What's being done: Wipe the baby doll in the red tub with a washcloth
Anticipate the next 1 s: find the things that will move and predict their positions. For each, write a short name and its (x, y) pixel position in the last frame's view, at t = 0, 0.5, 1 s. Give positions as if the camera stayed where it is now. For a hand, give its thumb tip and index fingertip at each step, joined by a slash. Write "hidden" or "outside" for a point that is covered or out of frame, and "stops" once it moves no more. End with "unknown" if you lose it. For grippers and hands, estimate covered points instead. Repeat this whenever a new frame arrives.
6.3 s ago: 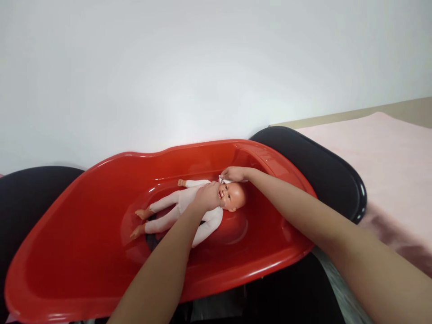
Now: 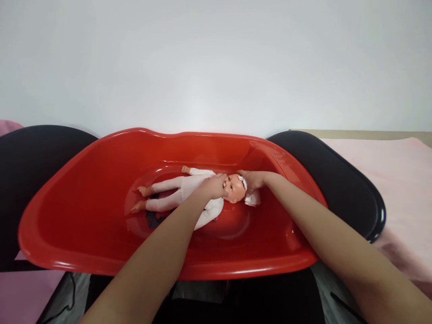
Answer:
small white washcloth: (250, 193) (248, 184) (245, 188)
right hand: (248, 201)/(236, 179) (242, 187)/(234, 167) (246, 186)/(246, 175)

